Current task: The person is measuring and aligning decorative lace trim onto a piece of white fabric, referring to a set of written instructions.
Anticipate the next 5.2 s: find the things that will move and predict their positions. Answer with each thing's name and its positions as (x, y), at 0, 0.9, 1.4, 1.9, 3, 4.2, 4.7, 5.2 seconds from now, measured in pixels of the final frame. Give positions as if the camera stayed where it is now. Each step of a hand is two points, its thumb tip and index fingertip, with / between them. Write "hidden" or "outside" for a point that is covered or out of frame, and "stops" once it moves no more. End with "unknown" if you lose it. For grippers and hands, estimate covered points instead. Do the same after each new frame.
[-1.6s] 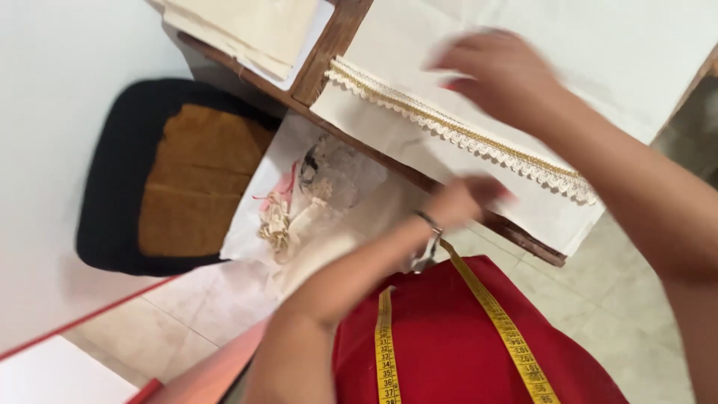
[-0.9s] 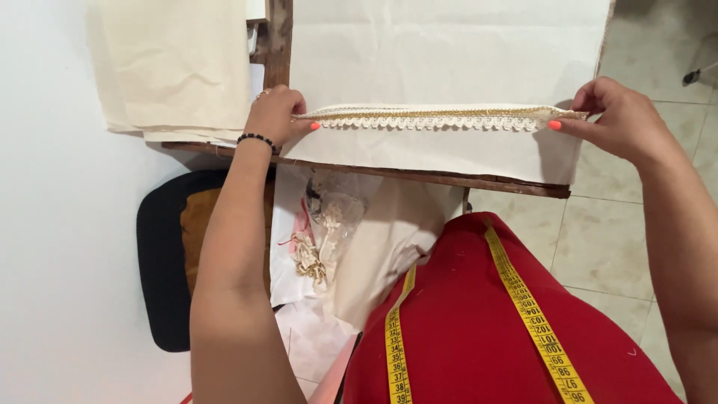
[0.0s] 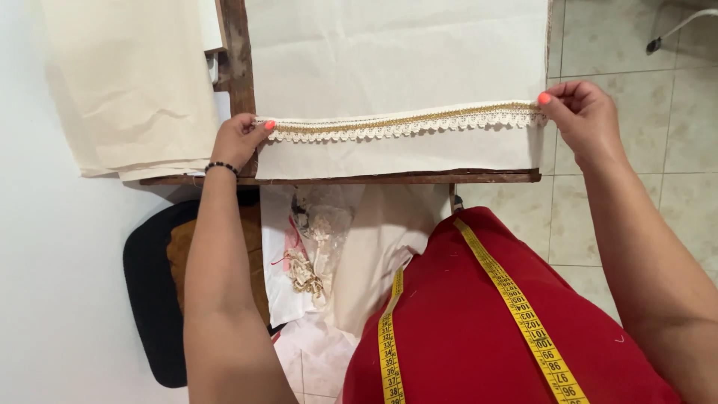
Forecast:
scalloped lace strip with gold band: (404, 122) (406, 123) (404, 120) hidden (380, 131) stops
long cream lace strip: hidden hidden hidden hidden (295, 276) (266, 298) (260, 310) (215, 329)
short cream lace piece: hidden hidden hidden hidden hidden hidden (268, 305) (224, 345)
left hand: (274, 124)/(264, 131) (265, 125)/(255, 135) (260, 119)/(251, 135) (279, 247)/(277, 252) (303, 301)/(310, 298) (271, 312)/(270, 308) (261, 332)/(262, 321) (223, 363)/(220, 341)
right hand: (542, 94)/(549, 96) (538, 94)/(556, 89) (548, 94)/(560, 86) unknown

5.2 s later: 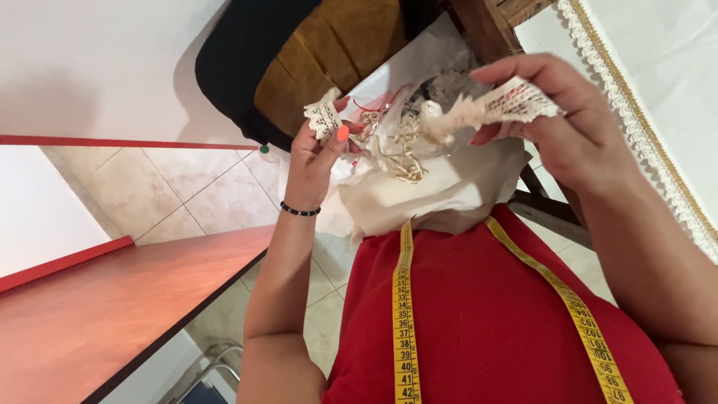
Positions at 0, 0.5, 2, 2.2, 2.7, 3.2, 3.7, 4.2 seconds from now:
long cream lace strip: (477, 110) (513, 75) (647, 184) (654, 205) (661, 156) (636, 159) (651, 165) (634, 147)
short cream lace piece: (323, 116) (354, 110) hidden hidden (369, 135) stops
left hand: (345, 133)/(348, 111) (351, 125)/(337, 139) (460, 159)/(453, 150) (473, 151)/(458, 141) outside (544, 10)/(517, 6) (555, 2)/outside outside
right hand: (517, 114)/(481, 79) (575, 88)/(582, 15) outside outside outside outside outside outside/(717, 275)

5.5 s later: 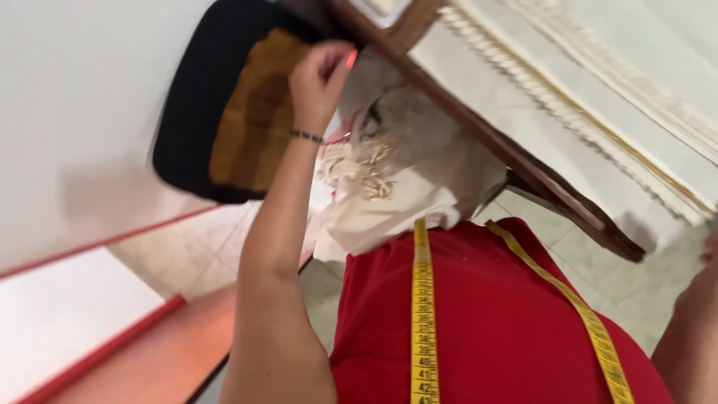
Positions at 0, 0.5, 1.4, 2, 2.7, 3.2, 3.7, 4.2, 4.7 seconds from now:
thin gold braid trim: hidden hidden hidden (371, 166) (297, 178) (305, 178) (326, 165) (335, 175) (422, 203)
short cream lace piece: (337, 163) (343, 162) (364, 161) (431, 220) (413, 208) (316, 142) (316, 142) hidden hidden
left hand: (351, 60)/(350, 57) (338, 160)/(346, 142) (284, 170)/(285, 155) (392, 193)/(370, 155) (279, 181)/(284, 173) (295, 175)/(302, 168) (335, 167)/(331, 175) (332, 187)/(314, 194) (389, 195)/(380, 204)
right hand: (703, 231)/(693, 233) (556, 213)/(563, 205) (402, 192)/(390, 179) (460, 235)/(448, 227) (419, 227)/(405, 214) (348, 194)/(339, 172) (437, 211)/(434, 193) (343, 187)/(339, 172) (467, 202)/(461, 201)

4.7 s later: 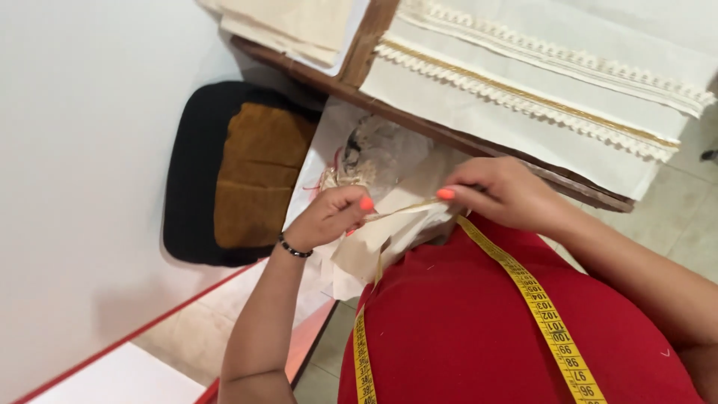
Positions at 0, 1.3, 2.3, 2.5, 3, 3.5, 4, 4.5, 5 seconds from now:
thin gold braid trim: (406, 208) (596, 107) (580, 64) (576, 65) (568, 64) (563, 63) (561, 63) (647, 95) (647, 95)
left hand: (374, 208)/(371, 219) (488, 78)/(482, 89) (418, 14)/(407, 17) (414, 15)/(402, 15) (406, 15)/(398, 13) (397, 15)/(388, 13) (397, 14)/(388, 7) (402, 93)/(405, 94) (435, 260)/(434, 256)
right hand: (445, 195)/(442, 197) (679, 145)/(674, 146) (705, 110)/(713, 110) (703, 113)/(710, 113) (694, 111)/(705, 114) (688, 113)/(700, 115) (683, 119)/(694, 117) (709, 155)/(681, 159) (571, 229)/(566, 237)

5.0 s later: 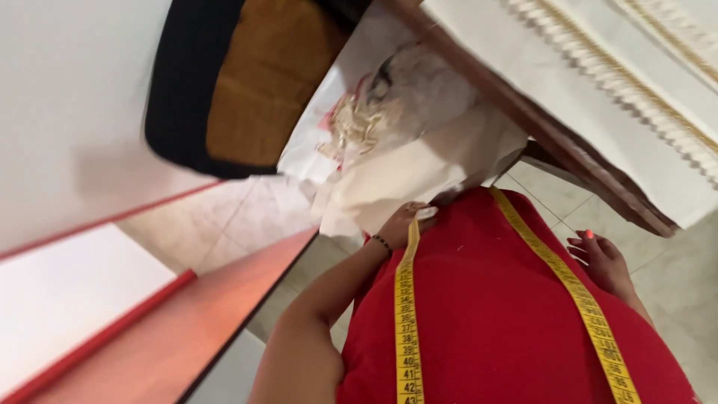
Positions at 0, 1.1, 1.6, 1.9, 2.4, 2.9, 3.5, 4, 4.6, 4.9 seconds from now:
thin gold braid trim: (673, 44) (673, 44) (673, 44) (673, 44) (673, 44) (673, 44) (685, 36) (665, 23) (679, 30) (679, 30)
left hand: (436, 223)/(435, 219) (434, 223)/(433, 206) (448, 254)/(451, 245) (451, 273)/(452, 262) (520, 258)/(520, 242) outside outside outside outside outside
right hand: (589, 231)/(578, 236) (574, 249)/(572, 247) (644, 300)/(644, 289) (641, 322)/(638, 307) outside/(712, 270) outside outside outside outside outside

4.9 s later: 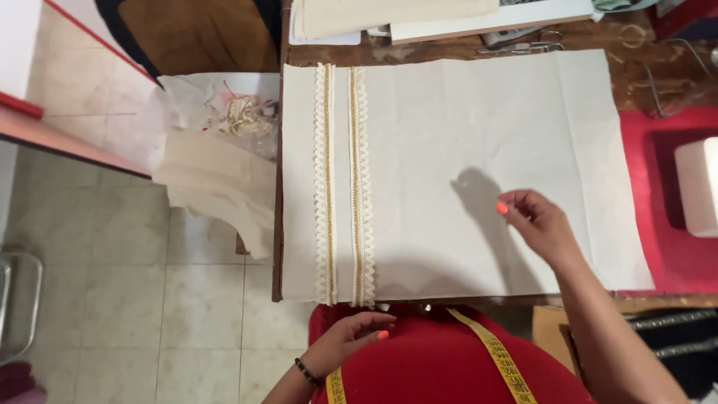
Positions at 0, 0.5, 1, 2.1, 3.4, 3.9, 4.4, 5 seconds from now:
handwritten instruction sheet: (325, 38) (325, 38) (324, 40) (529, 199) (636, 239) (629, 240) (640, 246) (644, 254)
left hand: (382, 331)/(393, 317) (309, 79)/(301, 58) (304, 58)/(301, 39) (466, 217)/(461, 168) (561, 245)/(550, 199) (556, 247)/(545, 207) (556, 259)/(543, 221) (555, 284)/(542, 243)
right hand: (500, 205)/(499, 203) (379, 69)/(381, 62) (348, 32)/(358, 36) (553, 229)/(560, 196) (658, 266)/(668, 228) (653, 267)/(662, 230) (663, 274)/(672, 237) (665, 281)/(676, 245)

